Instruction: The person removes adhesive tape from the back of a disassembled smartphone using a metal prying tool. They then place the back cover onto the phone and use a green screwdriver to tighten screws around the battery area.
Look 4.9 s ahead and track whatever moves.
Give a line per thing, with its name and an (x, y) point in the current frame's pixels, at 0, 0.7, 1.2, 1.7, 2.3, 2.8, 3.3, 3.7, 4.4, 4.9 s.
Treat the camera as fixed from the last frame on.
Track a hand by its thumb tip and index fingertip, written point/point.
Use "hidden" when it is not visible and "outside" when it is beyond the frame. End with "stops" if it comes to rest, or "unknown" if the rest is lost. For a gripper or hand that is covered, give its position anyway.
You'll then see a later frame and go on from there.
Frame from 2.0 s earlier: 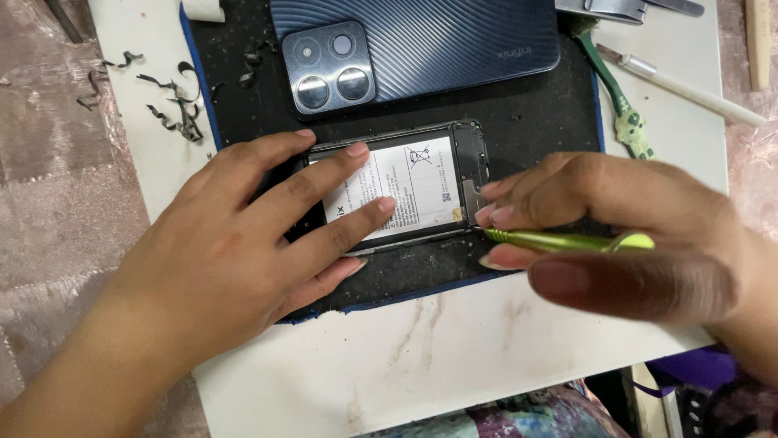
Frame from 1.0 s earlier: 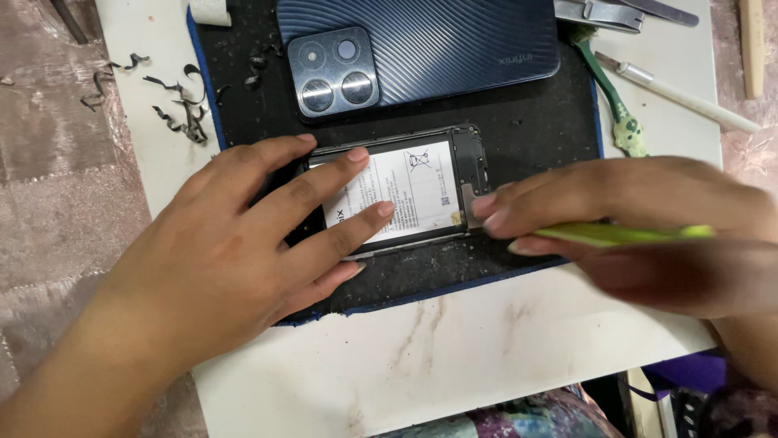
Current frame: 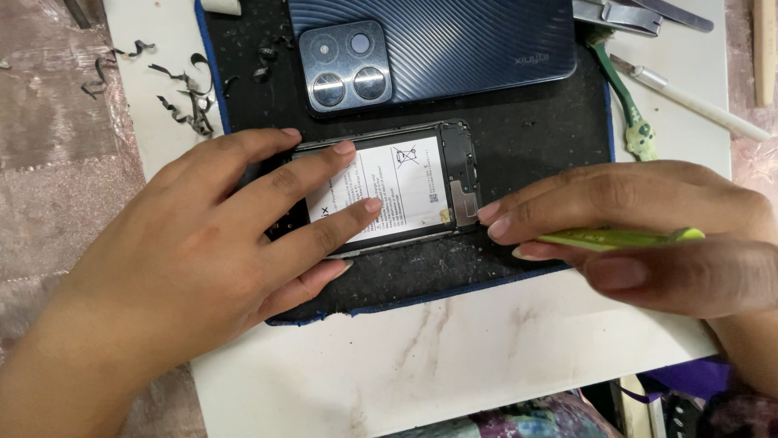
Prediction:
green screwdriver: (596, 236) (571, 260) (563, 259) (569, 249) (567, 266) (569, 255) (569, 226) (680, 149) (598, 176) (567, 210)
right hand: (570, 255)/(522, 223) (546, 316)/(550, 287) (534, 323)/(525, 275) (546, 291)/(532, 263) (540, 303)/(531, 291) (545, 291)/(530, 256) (576, 236)/(581, 217) (604, 192)/(601, 149) (607, 178)/(541, 163) (592, 202)/(534, 207)

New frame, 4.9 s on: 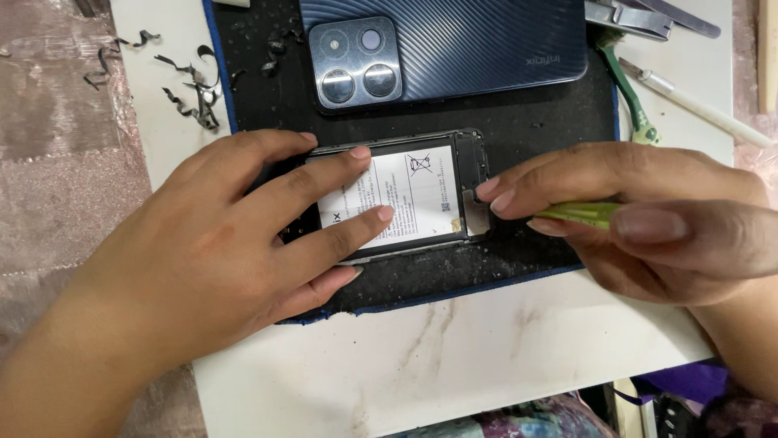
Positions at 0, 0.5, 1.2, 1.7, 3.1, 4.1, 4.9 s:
green screwdriver: (574, 212) (569, 205) (556, 216) (653, 156) (664, 105) (586, 153) (545, 221)
left hand: (342, 276)/(376, 215) (341, 273)/(376, 215) (342, 271)/(377, 213) (342, 274)/(378, 216) (440, 266)/(482, 221) (422, 266)/(462, 219) (424, 261)/(441, 217)
right hand: (598, 205)/(542, 208) (585, 202)/(521, 203) (524, 237)/(499, 210) (594, 166)/(585, 123) (583, 141)/outside (543, 181)/(589, 94) (543, 238)/(499, 202)

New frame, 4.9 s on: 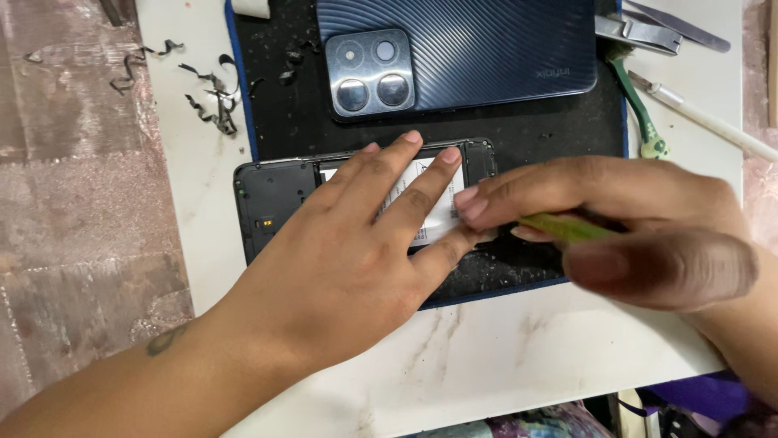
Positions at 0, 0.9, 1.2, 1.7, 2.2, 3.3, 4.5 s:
green screwdriver: (559, 226) (529, 202) (538, 213) (541, 225) (653, 132) (605, 157) (577, 174)
left hand: (441, 263)/(458, 222) (441, 259)/(477, 218) (438, 261)/(469, 224) (439, 260)/(472, 222) (439, 258)/(481, 221) stops
right hand: (558, 243)/(515, 208) (589, 216)/(564, 174) (533, 228)/(534, 202) (528, 242)/(538, 226) (590, 166)/(704, 55) (582, 175)/(634, 102) (571, 171)/(538, 152)

